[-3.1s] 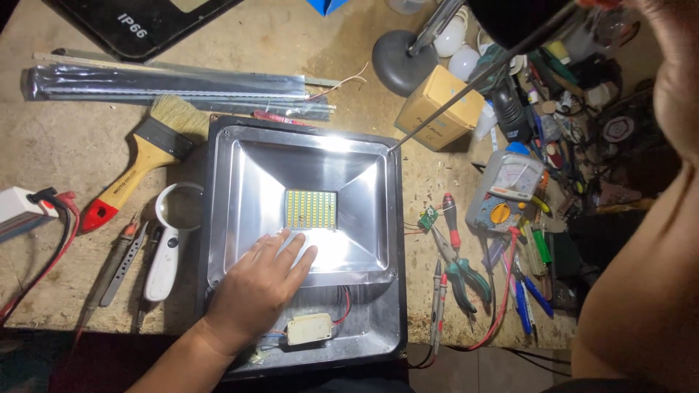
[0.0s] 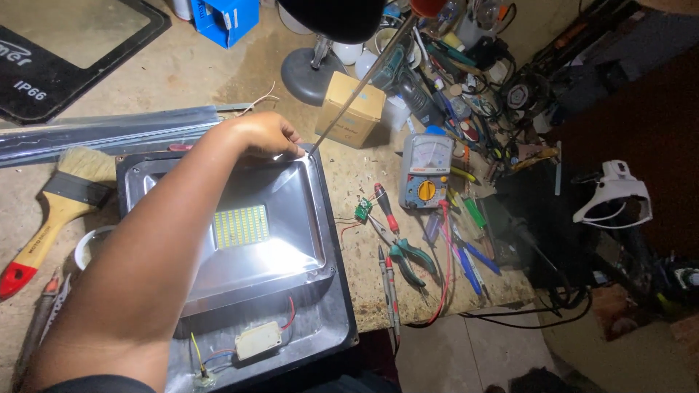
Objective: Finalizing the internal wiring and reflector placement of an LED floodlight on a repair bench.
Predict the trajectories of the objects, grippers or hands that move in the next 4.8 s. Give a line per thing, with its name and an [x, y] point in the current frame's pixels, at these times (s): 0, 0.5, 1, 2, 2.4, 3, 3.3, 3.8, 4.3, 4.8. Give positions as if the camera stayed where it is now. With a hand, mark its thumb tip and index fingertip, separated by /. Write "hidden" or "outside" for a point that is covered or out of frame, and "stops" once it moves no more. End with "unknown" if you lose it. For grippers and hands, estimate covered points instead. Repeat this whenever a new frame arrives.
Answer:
long screwdriver with red and black handle: hidden hidden [468, 132] [452, 111] [466, 159] [437, 153] [434, 153] [457, 162] [447, 157] [435, 137]
left hand: [297, 156]/[296, 152] [311, 163]/[313, 157] [312, 170]/[324, 173] [303, 173]/[320, 172] [305, 180]/[309, 183] [309, 198]/[318, 179] [295, 182]/[313, 183] [302, 181]/[304, 183] [302, 179]/[303, 180] [310, 167]/[312, 180]

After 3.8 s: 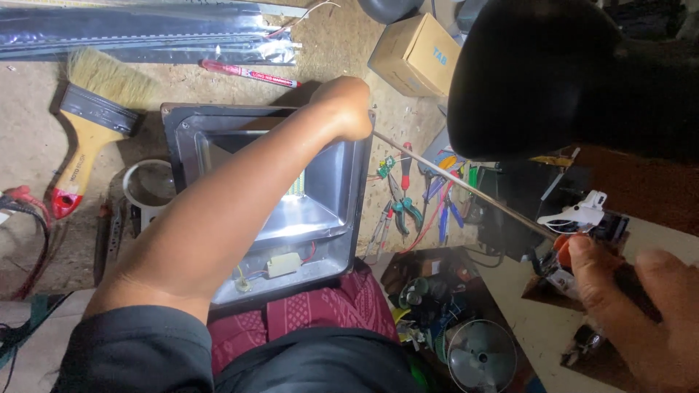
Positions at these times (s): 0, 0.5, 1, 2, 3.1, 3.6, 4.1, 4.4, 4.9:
long screwdriver with red and black handle: [513, 214] [511, 215] [516, 216] [513, 215] [488, 229] [462, 278] [465, 266] [465, 257] [457, 268]
left hand: [351, 124]/[353, 127] [354, 126]/[356, 131] [367, 119]/[360, 121] [356, 127]/[360, 123] [370, 132]/[351, 106] [396, 238]/[390, 209] [398, 184]/[387, 163] [419, 207]/[419, 191] [388, 225]/[383, 210]
right hand: [586, 307]/[574, 240] [591, 307]/[585, 230] [595, 308]/[591, 250] [589, 283]/[574, 225] [522, 287]/[520, 263] [496, 336]/[497, 315] [499, 333]/[502, 315] [501, 326]/[501, 308] [491, 328]/[493, 309]

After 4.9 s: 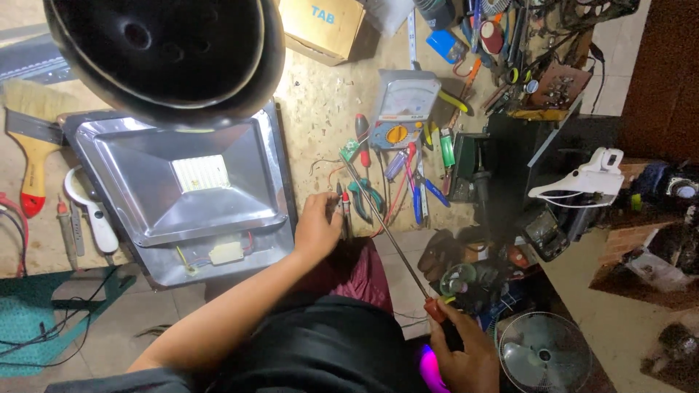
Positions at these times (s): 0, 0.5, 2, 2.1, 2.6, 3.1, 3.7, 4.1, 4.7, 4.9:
long screwdriver with red and black handle: [402, 255] [401, 260] [324, 298] [285, 325] [222, 352] [249, 338] [275, 314] [269, 312] [235, 331] [166, 350]
left hand: [337, 211]/[335, 197] [336, 203]/[336, 198] [146, 238]/[161, 235] [123, 250]/[139, 249] [73, 282]/[88, 280] [102, 264]/[111, 263] [149, 239]/[162, 232] [143, 235]/[154, 232] [118, 213]/[128, 215] [99, 199]/[106, 202]
right hand: [435, 323]/[439, 301] [434, 325]/[437, 304] outside/[393, 354] outside/[350, 385] outside/[282, 390] outside/[314, 376] [340, 384]/[338, 353] [335, 383]/[333, 353] outside outside

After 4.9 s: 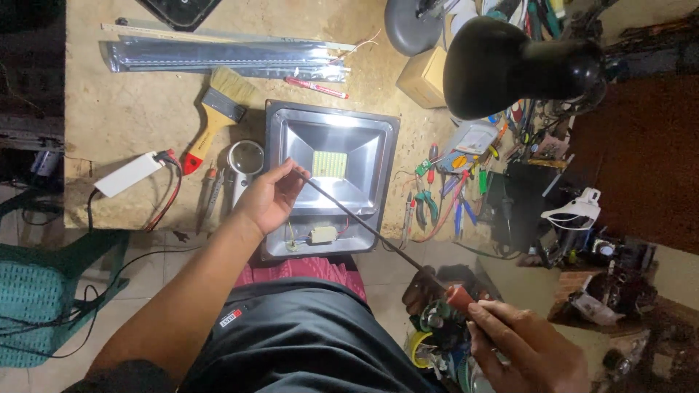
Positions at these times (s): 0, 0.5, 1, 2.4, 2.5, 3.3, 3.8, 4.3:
long screwdriver with red and black handle: [399, 252] [405, 213] [371, 181] [333, 152] [329, 151] [334, 152] [320, 142] [332, 151]
left hand: [291, 162]/[295, 165] [276, 144]/[268, 147] [285, 143]/[266, 122] [283, 126]/[274, 120] [282, 125]/[275, 122] [284, 125]/[282, 125] [284, 124]/[283, 128] [278, 121]/[272, 132]
right hand: [471, 325]/[466, 300] [477, 283]/[465, 258] [445, 240]/[428, 214] [415, 213]/[385, 177] [415, 216]/[386, 181] [400, 212]/[393, 171] [394, 193]/[370, 168] [378, 176]/[382, 174]

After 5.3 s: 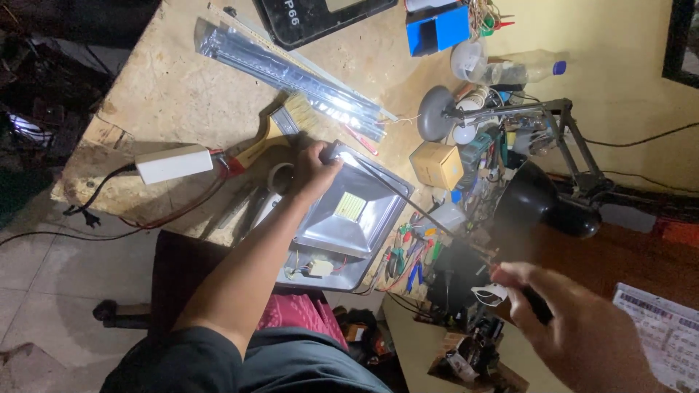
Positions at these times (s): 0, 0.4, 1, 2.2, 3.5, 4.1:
long screwdriver with red and black handle: [446, 230] [446, 308] [439, 306] [431, 311] [440, 306] [413, 323]
left hand: [339, 160]/[333, 163] [335, 146]/[325, 145] [320, 127]/[307, 119] [398, 224]/[398, 227] [411, 225]/[405, 224] [400, 242]/[395, 242]
right hand: [511, 297]/[498, 274] [476, 365]/[471, 351] [452, 348]/[447, 335] [449, 363]/[446, 350] [463, 352]/[458, 342] [452, 390]/[443, 363]

